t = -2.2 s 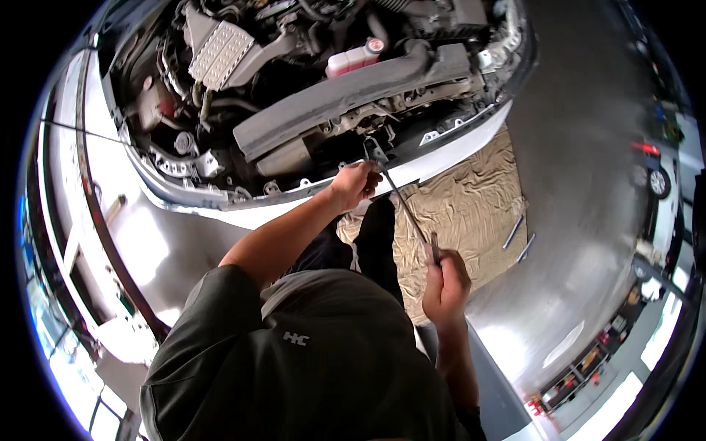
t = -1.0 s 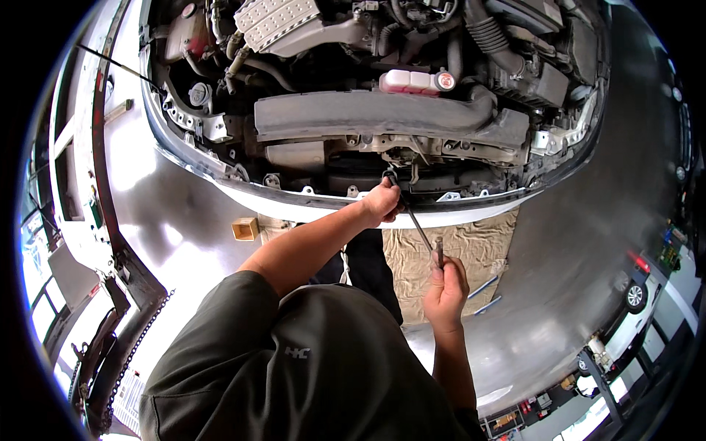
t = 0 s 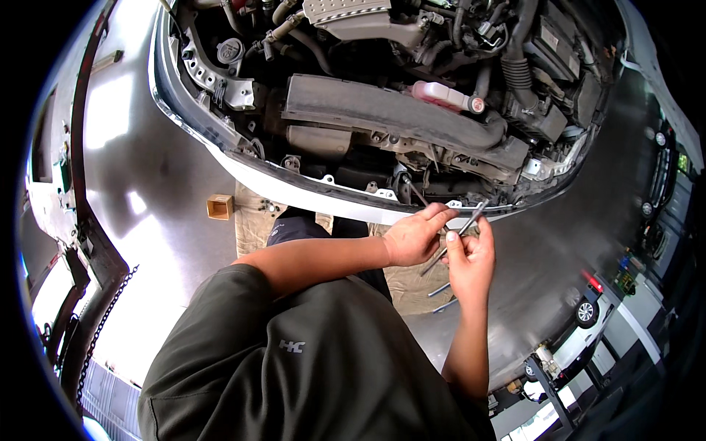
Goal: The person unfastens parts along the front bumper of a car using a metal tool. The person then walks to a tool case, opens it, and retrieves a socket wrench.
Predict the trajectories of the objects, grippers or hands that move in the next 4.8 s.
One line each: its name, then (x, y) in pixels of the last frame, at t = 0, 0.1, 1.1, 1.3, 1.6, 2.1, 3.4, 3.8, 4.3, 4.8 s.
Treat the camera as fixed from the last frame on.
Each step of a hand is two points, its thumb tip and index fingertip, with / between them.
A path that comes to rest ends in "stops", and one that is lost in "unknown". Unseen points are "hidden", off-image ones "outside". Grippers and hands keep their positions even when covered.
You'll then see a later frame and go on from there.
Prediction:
metal T-handle socket wrench: (447, 228) (448, 231) (450, 231) (452, 226) (453, 226) (459, 226) (451, 232) (445, 211) (448, 212) (457, 227)
left hand: (439, 238)/(455, 214) (440, 235)/(454, 217) (446, 228)/(446, 218) (443, 226)/(444, 217) (447, 228)/(452, 216) (452, 231)/(452, 221) (448, 226)/(455, 213) stops
right hand: (454, 234)/(475, 214) (456, 233)/(479, 217) (452, 228)/(464, 223) (468, 240)/(479, 211) (458, 230)/(471, 235) (454, 230)/(469, 231) (457, 241)/(465, 238) (450, 255)/(443, 244) (456, 241)/(453, 230) (465, 240)/(470, 237)

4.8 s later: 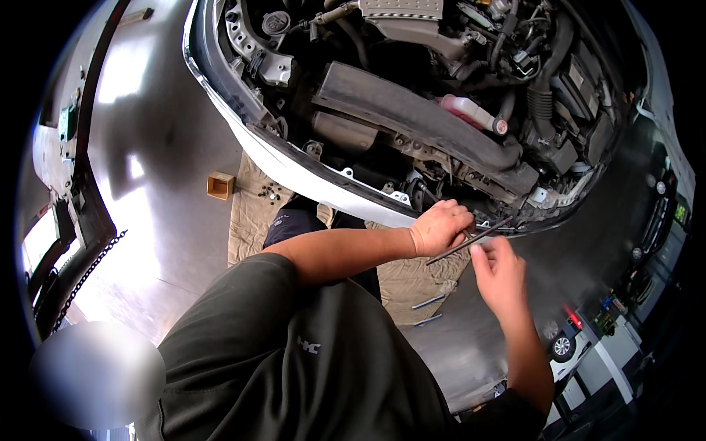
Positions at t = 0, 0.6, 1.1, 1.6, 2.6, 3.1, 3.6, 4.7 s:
metal T-handle socket wrench: (468, 239) (472, 223) (454, 229) (441, 224) (444, 174) (450, 224) (456, 222) (451, 220)
left hand: (461, 236)/(469, 226) (461, 241)/(466, 229) (420, 239)/(460, 221) (443, 183)/(447, 186) (454, 219)/(457, 196) (456, 217)/(458, 208) (461, 213)/(461, 204) (461, 211)/(464, 204)
right hand: (478, 251)/(482, 249) (464, 230)/(481, 231) (473, 220)/(470, 224) (445, 241)/(439, 236) (447, 186)/(459, 164) (460, 232)/(460, 218) (466, 229)/(476, 201) (461, 231)/(465, 225)

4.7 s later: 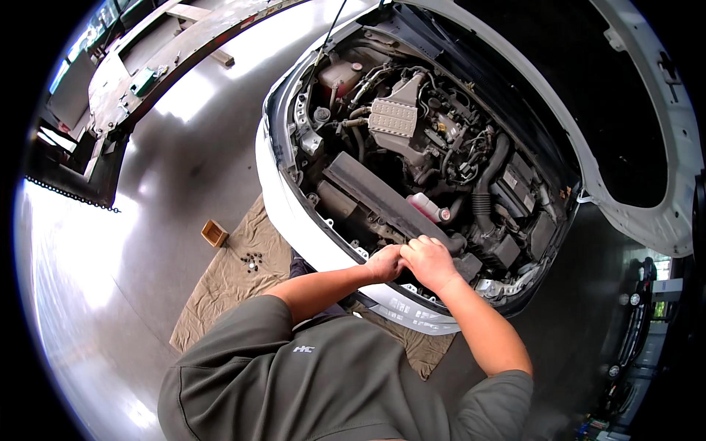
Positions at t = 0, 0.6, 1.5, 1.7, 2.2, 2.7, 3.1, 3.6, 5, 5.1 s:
metal T-handle socket wrench: (399, 262) (401, 264) (400, 260) (401, 262) (398, 245) (397, 257) (400, 244) (403, 251) (372, 241) (373, 242)
left hand: (409, 264)/(412, 261) (410, 263)/(414, 259) (408, 261)/(411, 256) (409, 258)/(409, 257) (405, 265)/(405, 264) (403, 259)/(404, 256) (389, 257)/(394, 244) (389, 240)/(403, 243) (268, 263)/(270, 261) (272, 262)/(274, 260)
right hand: (405, 262)/(408, 255) (402, 262)/(408, 254) (402, 259)/(409, 250) (408, 246)/(417, 239) (391, 254)/(403, 246) (408, 254)/(410, 248) (399, 246)/(403, 253) (401, 258)/(399, 252) (375, 250)/(377, 247) (375, 250)/(377, 247)

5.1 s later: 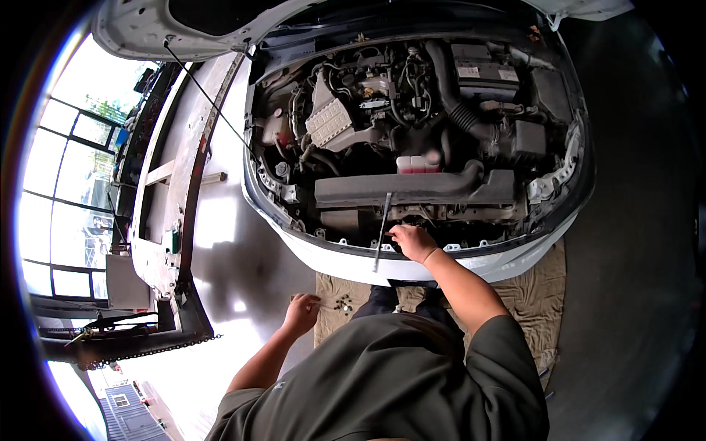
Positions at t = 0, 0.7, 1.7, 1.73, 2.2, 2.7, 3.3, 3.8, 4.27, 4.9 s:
metal T-handle socket wrench: (385, 233) (380, 233) (380, 228) (377, 227) (363, 222) (378, 227) (375, 225) (373, 228) (446, 243) (553, 247)
left hand: (315, 304)/(317, 301) (389, 233)/(392, 228) (374, 220)/(372, 209) (371, 217)/(361, 208) (372, 226)/(359, 233) (385, 221)/(392, 232) (384, 223)/(387, 237) (385, 226)/(385, 233) (436, 271)/(442, 260) (453, 277)/(457, 274)
right hand: (391, 238)/(393, 234) (388, 233)/(392, 227) (388, 231)/(389, 229) (389, 231)/(389, 229) (377, 230)/(380, 229) (390, 240)/(396, 229) (422, 281)/(423, 274) (429, 271)/(429, 264) (472, 259)/(469, 243) (573, 241)/(568, 243)

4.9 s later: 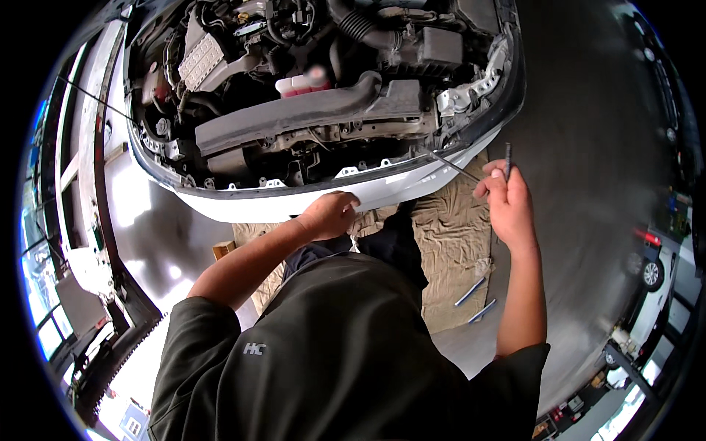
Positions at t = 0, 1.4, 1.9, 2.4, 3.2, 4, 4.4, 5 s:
metal T-handle socket wrench: (468, 174) (463, 159) (462, 158) (448, 155) (471, 151) stops
left hand: (351, 210)/(356, 204) (418, 162)/(422, 151) (418, 163)/(422, 151) (421, 161)/(424, 152) (425, 160)/(430, 148) stops
right hand: (495, 169)/(489, 170) (482, 143)/(479, 147) (480, 141)/(476, 146) (459, 156)/(454, 147) (470, 125)/(469, 114) (487, 161)/(466, 131) (476, 149)/(457, 121) (477, 158)/(460, 135)

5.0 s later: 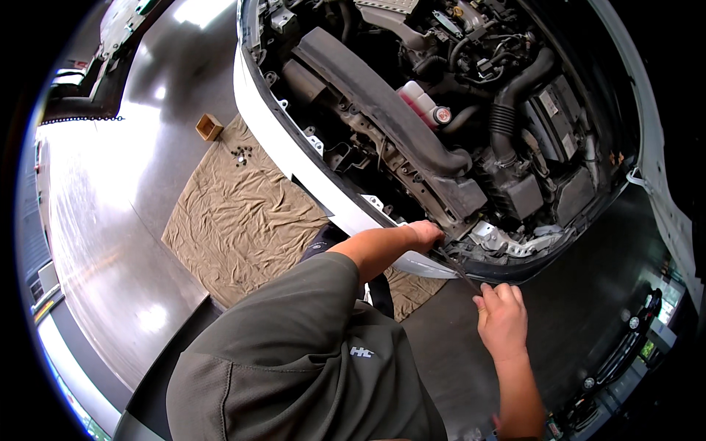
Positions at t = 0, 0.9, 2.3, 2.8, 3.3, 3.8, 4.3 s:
metal T-handle socket wrench: (471, 282) (467, 277) (470, 283) (475, 264) (475, 291) (481, 288) (483, 291)
left hand: (429, 246)/(438, 245) (427, 247)/(438, 242) (494, 279)/(492, 276) (464, 259)/(470, 262) (467, 289)/(478, 285) (479, 288)/(481, 281) (483, 289)/(485, 281)
right hand: (476, 303)/(484, 279) (475, 298)/(484, 278) (490, 297)/(490, 290) (484, 274)/(494, 277) (491, 297)/(497, 280) (490, 295)/(493, 291) (488, 286)/(490, 293)

